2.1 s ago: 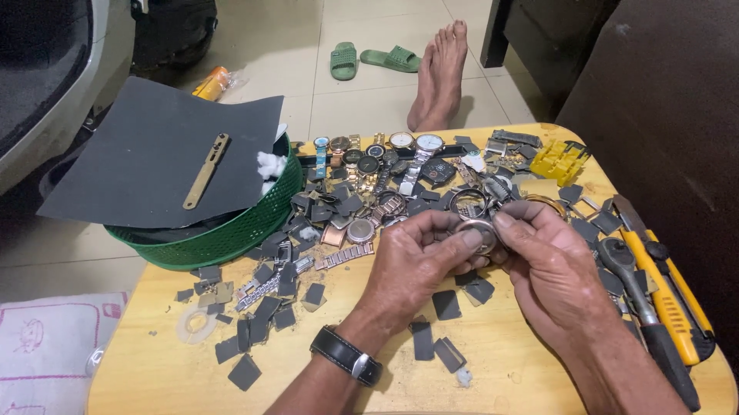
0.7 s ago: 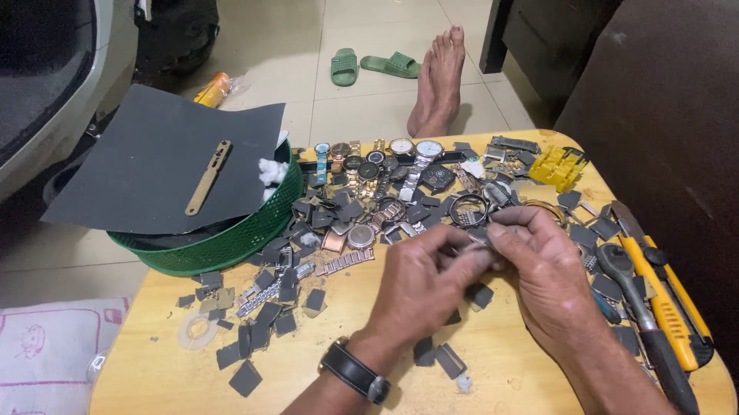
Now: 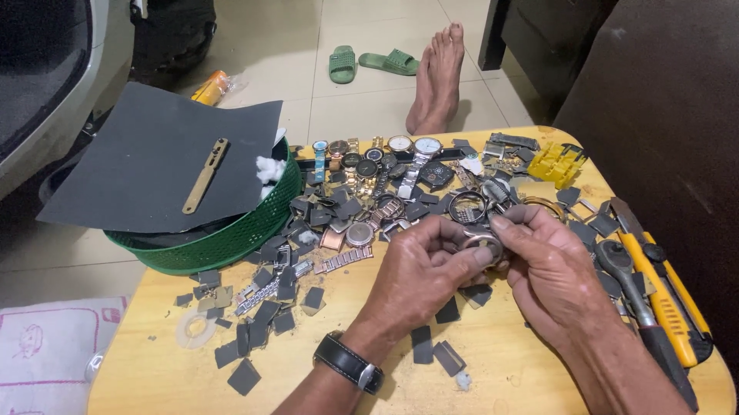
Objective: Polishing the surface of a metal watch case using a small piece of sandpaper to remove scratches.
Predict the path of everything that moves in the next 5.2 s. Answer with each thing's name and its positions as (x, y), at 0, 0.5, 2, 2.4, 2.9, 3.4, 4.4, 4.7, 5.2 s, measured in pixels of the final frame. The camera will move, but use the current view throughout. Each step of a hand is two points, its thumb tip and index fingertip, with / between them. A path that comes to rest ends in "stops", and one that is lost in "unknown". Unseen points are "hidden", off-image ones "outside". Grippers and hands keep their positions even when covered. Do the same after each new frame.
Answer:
round metal watch case: (482, 246) (470, 240) (476, 237) (478, 242) (471, 238) (474, 241) (471, 239) (468, 237) (482, 244)
small dark sandpaper piece: (492, 221) (485, 228) (493, 224) (491, 226) (484, 226) (487, 226) (486, 231) (482, 236) (493, 221)
left hand: (482, 258)/(474, 244) (470, 244)/(468, 230) (479, 255)/(477, 251) (479, 255)/(479, 253) (477, 253)/(471, 247) (481, 260)/(476, 256) (470, 241)/(470, 238) (466, 235)/(467, 238) (477, 248)/(473, 238)

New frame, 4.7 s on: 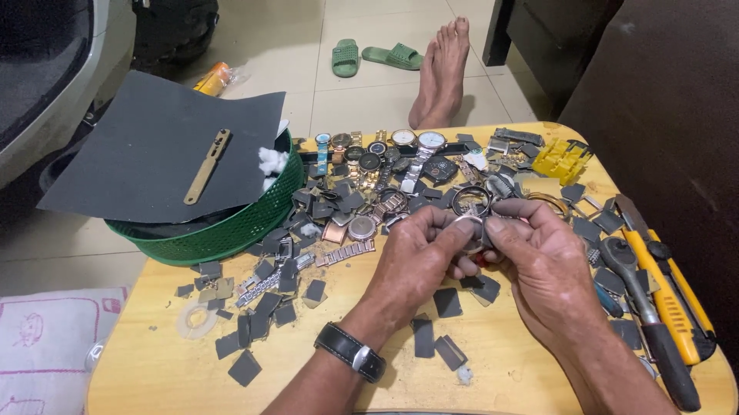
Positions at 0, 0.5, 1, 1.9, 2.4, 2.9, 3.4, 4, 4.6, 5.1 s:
round metal watch case: (470, 232) (484, 239) (471, 232) (475, 226) (478, 229) (473, 226) (481, 238) (472, 227) stops
small dark sandpaper piece: (484, 231) (496, 216) (483, 226) (499, 221) (497, 217) (494, 213) (487, 227) (491, 216) stops
left hand: (468, 230)/(469, 233) (479, 243)/(475, 233) (467, 231)/(464, 212) (473, 235)/(467, 220) (479, 244)/(471, 231) (478, 233)/(471, 204) (471, 231)/(476, 225) (462, 223)/(466, 216) (479, 237)/(472, 220) (481, 241)/(473, 225)
right hand: (497, 228)/(498, 206) (508, 219)/(506, 207) (504, 225)/(499, 211) (509, 224)/(508, 202) (508, 220)/(506, 205) (505, 218)/(507, 206) (506, 214)/(505, 205) (504, 219)/(499, 204) stops

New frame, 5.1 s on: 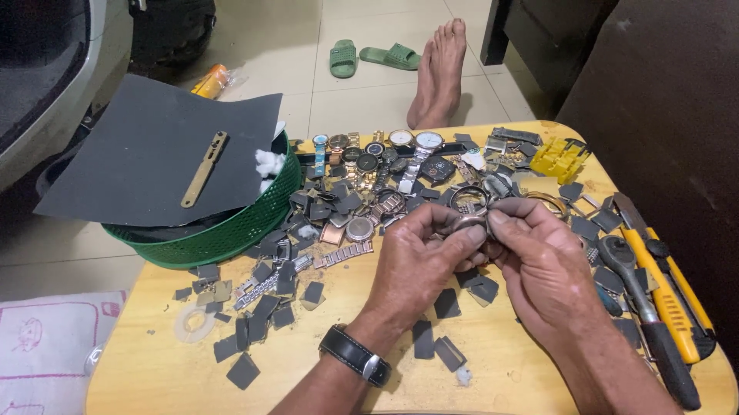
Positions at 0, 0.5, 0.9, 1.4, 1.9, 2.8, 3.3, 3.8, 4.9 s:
left hand: (476, 240)/(468, 224) (481, 247)/(476, 234) (481, 241)/(476, 229) (478, 235)/(474, 223) (480, 248)/(477, 230) (481, 246)/(478, 227) (483, 247)/(479, 230) (473, 231)/(468, 224) (462, 228)/(462, 220)

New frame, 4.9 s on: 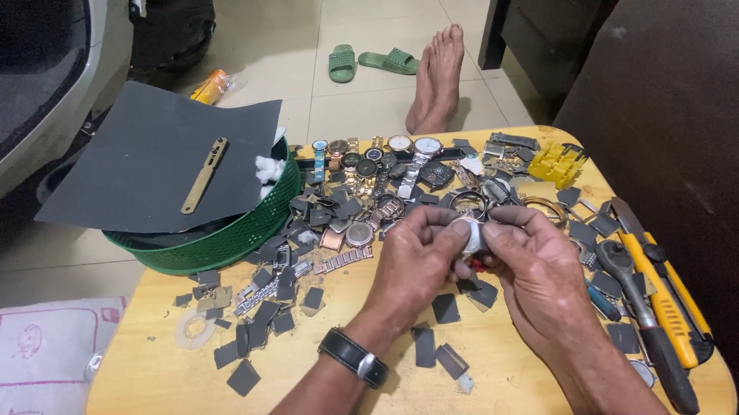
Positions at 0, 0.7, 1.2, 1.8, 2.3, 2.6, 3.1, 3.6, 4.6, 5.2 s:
round metal watch case: (468, 235) (482, 240) (470, 237) (481, 241) (475, 237) (482, 242) (474, 236) (478, 239) (482, 242) (472, 234)
small dark sandpaper piece: (484, 233) (495, 219) (486, 225) (492, 224) (490, 226) (492, 225) (490, 227) (494, 230) (494, 226) (487, 227)
left hand: (464, 233)/(464, 225) (476, 244)/(477, 227) (479, 249)/(476, 233) (489, 256)/(491, 246) (485, 251)/(486, 240) (490, 257)/(489, 249) (484, 249)/(482, 242) (485, 250)/(487, 241) (486, 254)/(485, 249) (477, 246)/(474, 240)
right hand: (498, 236)/(497, 212) (507, 219)/(502, 210) (495, 228)/(494, 209) (501, 225)/(494, 209) (500, 232)/(495, 212) (503, 228)/(499, 212) (501, 229)/(497, 216) (506, 231)/(500, 210) (505, 230)/(502, 211) (499, 230)/(495, 212)

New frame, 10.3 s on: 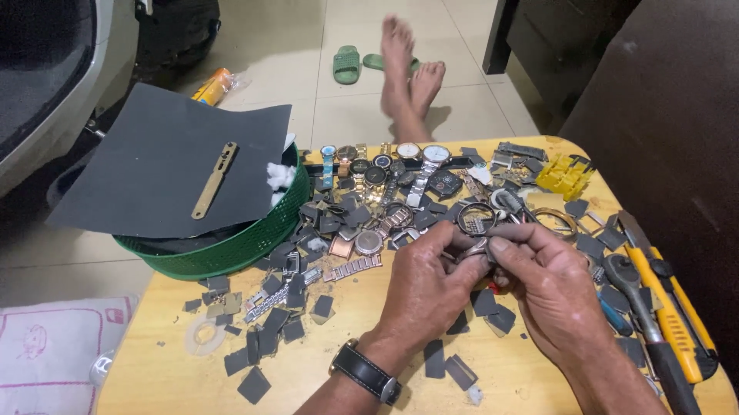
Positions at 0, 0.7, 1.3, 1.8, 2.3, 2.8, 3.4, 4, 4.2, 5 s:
left hand: (486, 262)/(475, 260) (486, 264)/(477, 263) (480, 260)/(471, 261) (485, 266)/(477, 265) (482, 264)/(472, 261) (473, 266)/(471, 266) (477, 264)/(472, 262) (477, 261)/(471, 256) (481, 263)/(475, 254) (474, 253)/(472, 256)
right hand: (501, 251)/(493, 236) (498, 242)/(490, 228) (497, 250)/(487, 236) (505, 244)/(495, 227) (502, 243)/(500, 231) (498, 247)/(496, 231) (499, 241)/(493, 225) (497, 238)/(492, 255) (497, 232)/(488, 256) (492, 242)/(484, 256)

